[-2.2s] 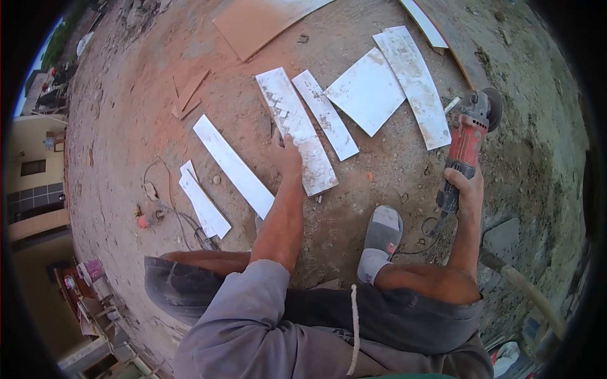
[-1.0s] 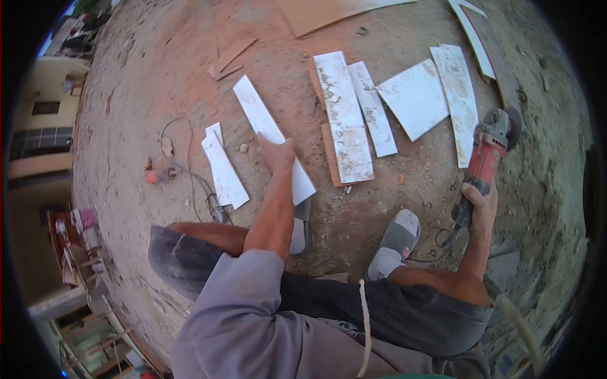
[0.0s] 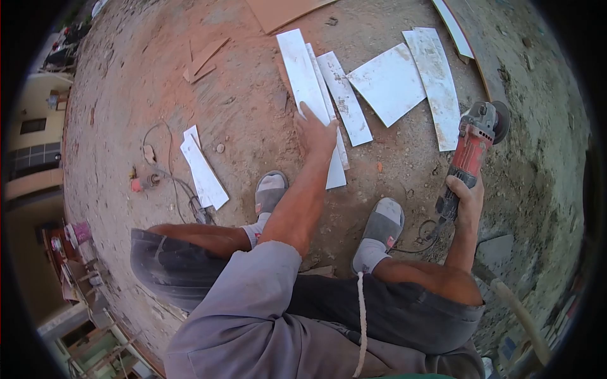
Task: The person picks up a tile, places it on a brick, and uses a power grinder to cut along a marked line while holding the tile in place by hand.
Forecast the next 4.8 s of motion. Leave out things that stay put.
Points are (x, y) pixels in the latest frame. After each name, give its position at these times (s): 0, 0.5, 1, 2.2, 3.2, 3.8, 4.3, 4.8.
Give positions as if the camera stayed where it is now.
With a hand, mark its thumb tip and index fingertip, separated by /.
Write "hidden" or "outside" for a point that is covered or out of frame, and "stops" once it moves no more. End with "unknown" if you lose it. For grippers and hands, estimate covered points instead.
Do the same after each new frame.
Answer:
red angle grinder: (470, 154) (465, 158) (455, 157) (447, 156) (424, 141) stops
clean long white tile strip: (313, 106) (309, 106) (309, 106) (309, 107) (301, 112) stops
left hand: (334, 123)/(299, 104) (333, 123)/(304, 104) (332, 121)/(302, 106) (325, 117)/(297, 102) (329, 180)/(309, 168) (322, 179)/(315, 172) (321, 178)/(316, 175) (309, 164)/(307, 163)
right hand: (452, 177)/(460, 164) (447, 183)/(456, 170) (439, 182)/(447, 172) (433, 183)/(440, 173) (409, 169)/(415, 162) (408, 174)/(418, 163) (408, 173)/(415, 164) (403, 174)/(412, 165)

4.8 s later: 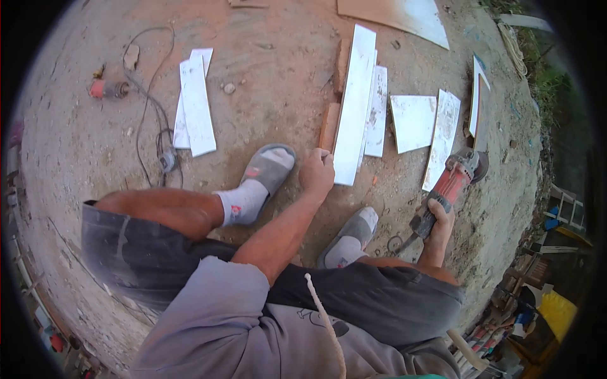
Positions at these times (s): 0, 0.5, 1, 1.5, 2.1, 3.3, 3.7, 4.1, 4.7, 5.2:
red angle grinder: (451, 186) (451, 180) (444, 177) (443, 177) (442, 177) (400, 181) (352, 202) (351, 199) (348, 198) (345, 200)
left hand: (333, 152)/(328, 150) (356, 68)/(346, 57) (354, 46)/(350, 38) (351, 47)/(347, 40) (352, 47)/(347, 40) (347, 110)/(330, 101) (349, 109)/(337, 102) stops
right hand: (434, 200)/(434, 195) (435, 195)/(437, 191) (430, 191)/(432, 189) (427, 192)/(429, 189) (426, 191)/(427, 189) (382, 203)/(390, 195) (339, 232)/(354, 221) (337, 230)/(352, 220) stops

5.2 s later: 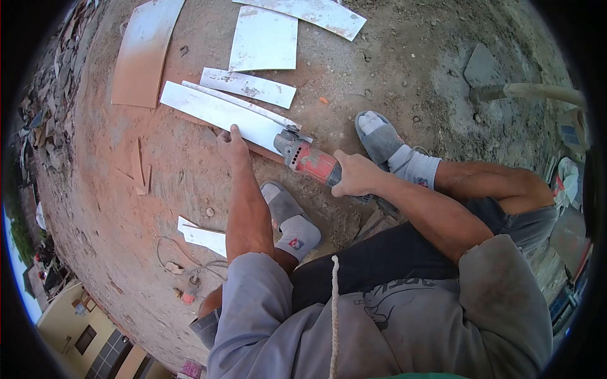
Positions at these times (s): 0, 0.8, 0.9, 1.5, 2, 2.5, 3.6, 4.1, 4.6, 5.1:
red angle grinder: (315, 163) (296, 154) (290, 151) (266, 140) (258, 134) (244, 129) (201, 108) (192, 105) (169, 92) (235, 30)
clean long white tile strip: (228, 117) (221, 113) (218, 112) (217, 113) (215, 112) (214, 113) (222, 122) (221, 123) (226, 119) (219, 121)
left hand: (233, 125)/(230, 130) (234, 126)/(230, 130) (234, 126)/(230, 130) (235, 127)/(229, 132) (236, 127)/(228, 132) (236, 128)/(228, 132) (233, 129)/(224, 131) (234, 128)/(224, 130) (237, 129)/(227, 131) (238, 115)/(203, 126)
right hand: (338, 190)/(342, 162) (318, 182)/(324, 151) (311, 180)/(319, 148) (287, 169)/(295, 137) (275, 163)/(283, 140) (264, 154)/(271, 132) (217, 127)/(228, 107) (205, 122)/(217, 102) (183, 107)/(189, 97) (242, 62)/(251, 54)

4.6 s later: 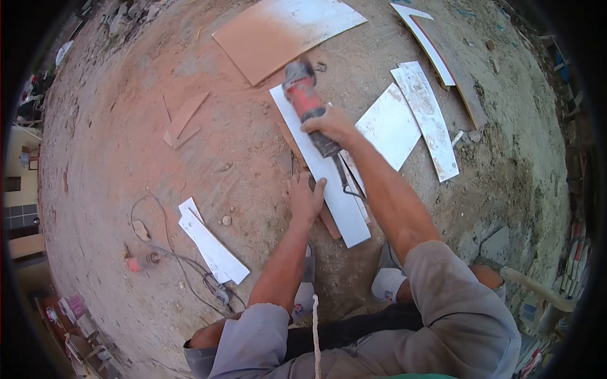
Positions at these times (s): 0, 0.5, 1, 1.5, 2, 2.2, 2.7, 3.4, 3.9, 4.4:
red angle grinder: (305, 102) (427, 144) (426, 159) (324, 125) (299, 115) stops
clean long white tile strip: (322, 168) (316, 166) (250, 200) (240, 193) stops
mud-stained white tile strip: (353, 177) (353, 177) (353, 177) (351, 196) (348, 184) (347, 179) (350, 176) stops
left hand: (324, 184)/(311, 176) (334, 175)/(299, 156) (262, 197)/(233, 186) (321, 181)/(314, 178) (319, 174)/(313, 181) (320, 171)/(314, 176) (323, 165)/(316, 166) stops
right hand: (309, 131)/(315, 124) (415, 176)/(415, 167) (413, 188)/(415, 176) (324, 157)/(337, 138) (303, 145)/(316, 130) stops

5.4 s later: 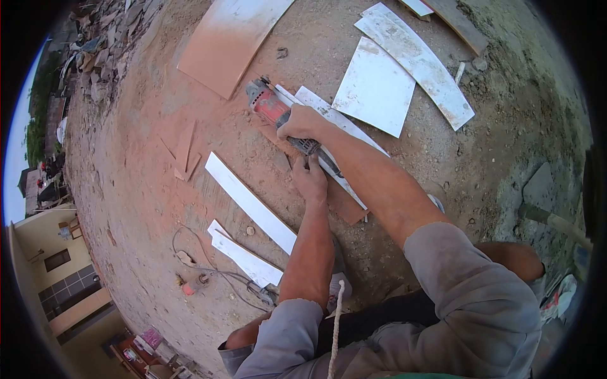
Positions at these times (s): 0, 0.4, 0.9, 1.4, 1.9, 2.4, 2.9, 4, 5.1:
red angle grinder: (271, 109) (271, 109) (273, 110) (276, 111) (279, 114) (282, 116) (286, 119) (292, 126) (298, 130)
mud-stained white tile strip: (329, 167) (328, 166) (328, 167) (331, 168) (333, 170) (336, 171) (337, 175) (340, 179) (347, 185)

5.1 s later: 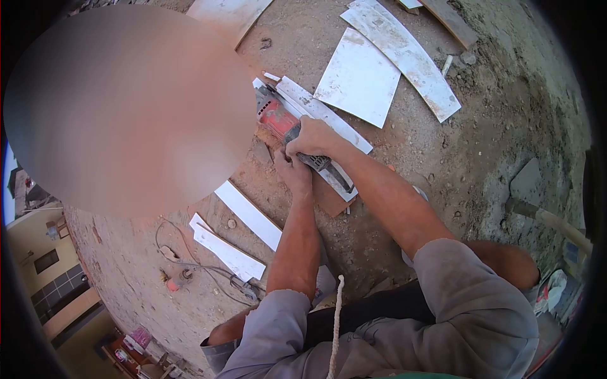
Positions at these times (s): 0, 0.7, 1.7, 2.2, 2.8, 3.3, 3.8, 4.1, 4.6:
red angle grinder: (278, 119) (284, 124) (290, 130) (291, 131) (294, 133) (293, 134) (296, 136) stops
mud-stained white tile strip: (328, 176) (333, 180) (308, 122) (303, 120) (303, 121) (304, 122) (307, 125) stops
right hand: (291, 152)/(307, 128) (297, 156)/(313, 131) (304, 162)/(317, 136) (306, 164)/(319, 137) (309, 168)/(322, 141) (309, 169)/(323, 141) (312, 172)/(326, 145) stops

